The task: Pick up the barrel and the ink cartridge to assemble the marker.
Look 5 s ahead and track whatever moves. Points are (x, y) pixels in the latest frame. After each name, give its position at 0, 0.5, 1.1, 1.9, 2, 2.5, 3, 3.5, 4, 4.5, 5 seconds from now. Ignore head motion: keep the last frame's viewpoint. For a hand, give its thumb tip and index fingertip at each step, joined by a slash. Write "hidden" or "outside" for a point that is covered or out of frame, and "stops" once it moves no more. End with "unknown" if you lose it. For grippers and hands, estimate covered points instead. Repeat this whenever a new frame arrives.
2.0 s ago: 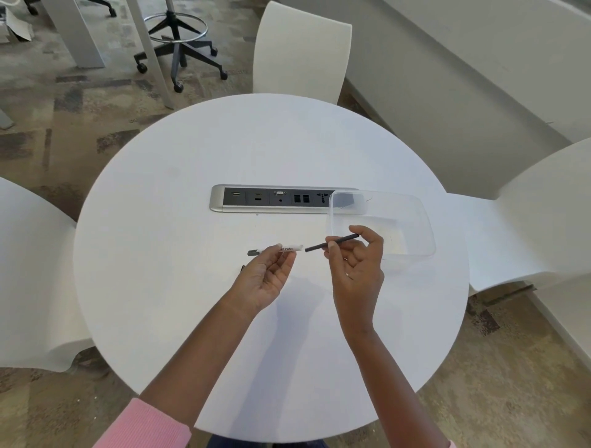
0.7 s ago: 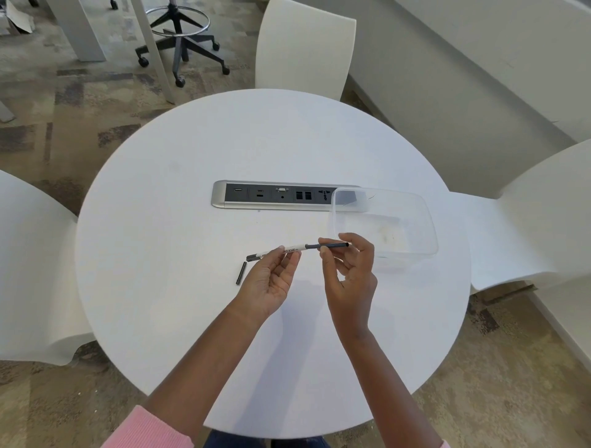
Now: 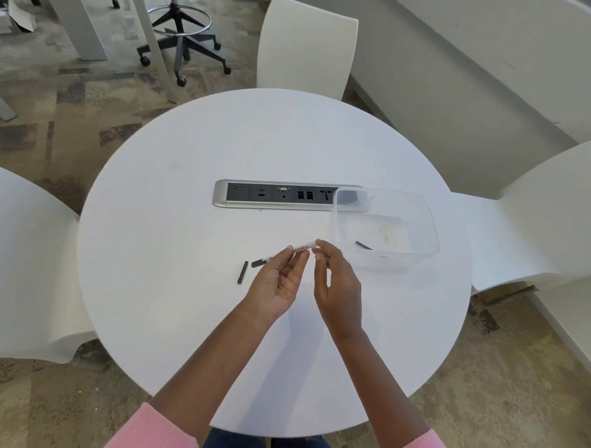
white marker barrel with black cap: (284, 253) (234, 234) (207, 241) (234, 248) (240, 249) (243, 252) (242, 251) (253, 249) stops
short black end plug: (243, 272) (241, 272) (240, 273) (286, 248) (288, 246) (293, 252) (294, 258) (294, 262) (296, 256) (299, 259) (301, 262)
left hand: (298, 249)/(297, 248) (245, 225)/(246, 226) (220, 232)/(219, 233) (249, 245)/(245, 245) (254, 247)/(250, 247) (260, 249)/(256, 250) (259, 251)/(259, 253) (268, 249)/(269, 252) (266, 244)/(269, 247) (269, 248)/(272, 249) (271, 249)/(275, 252)
right hand: (319, 254)/(317, 241) (291, 273)/(280, 269) (238, 285)/(245, 282) (297, 256)/(291, 245) (300, 255)/(293, 243) (305, 259)/(295, 249) (306, 263)/(298, 254) (299, 263)/(295, 260) (304, 262)/(302, 252) (310, 260)/(304, 260) (309, 257)/(307, 278)

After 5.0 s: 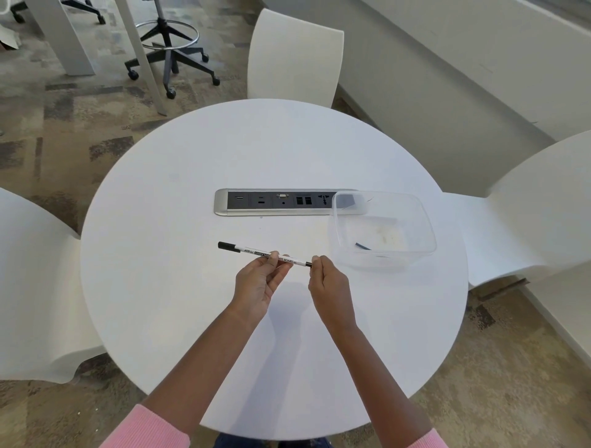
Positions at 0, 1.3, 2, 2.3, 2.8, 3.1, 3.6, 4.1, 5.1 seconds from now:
short black end plug: (308, 264) (306, 272) (310, 270) (312, 272) (314, 275) (317, 266) (316, 271) (317, 275) (314, 267)
right hand: (315, 259)/(314, 280) (312, 270)/(312, 290) (317, 272)/(314, 283) (318, 270)/(322, 289) (316, 272)/(328, 287) (323, 262)/(316, 281) (322, 269)/(326, 287) (319, 271)/(329, 287) (325, 273)/(313, 273)

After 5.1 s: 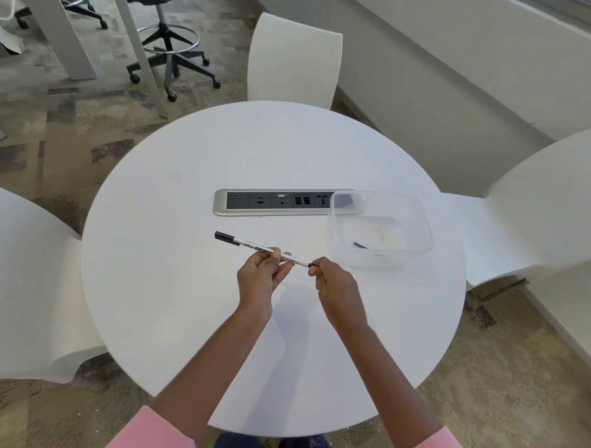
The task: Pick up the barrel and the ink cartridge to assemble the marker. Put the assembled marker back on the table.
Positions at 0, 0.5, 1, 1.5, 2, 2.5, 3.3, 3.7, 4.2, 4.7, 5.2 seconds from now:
white marker barrel with black cap: (263, 249) (267, 249) (268, 245) (262, 239) (266, 244) (265, 243) (268, 250) (274, 264) (284, 273) (280, 279) (279, 280)
short black end plug: (311, 265) (313, 270) (309, 269) (308, 260) (311, 269) (312, 266) hidden hidden hidden (283, 317) (281, 316)
left hand: (278, 251)/(283, 250) (282, 253)/(287, 251) (280, 251)/(286, 247) (275, 244)/(281, 241) (281, 251)/(286, 248) (279, 246)/(284, 245) (280, 256)/(286, 255) (285, 277)/(287, 281) (269, 288)/(260, 263) (264, 297)/(255, 269) (262, 288)/(251, 264)
right hand: (322, 271)/(310, 271) (317, 268)/(317, 283) (309, 269)/(313, 276) (316, 264)/(307, 264) (317, 272)/(316, 284) (318, 259)/(304, 279) (312, 283)/(314, 293) (286, 294)/(288, 293) (286, 295)/(289, 290) (278, 299)/(288, 290) (308, 282)/(310, 270)

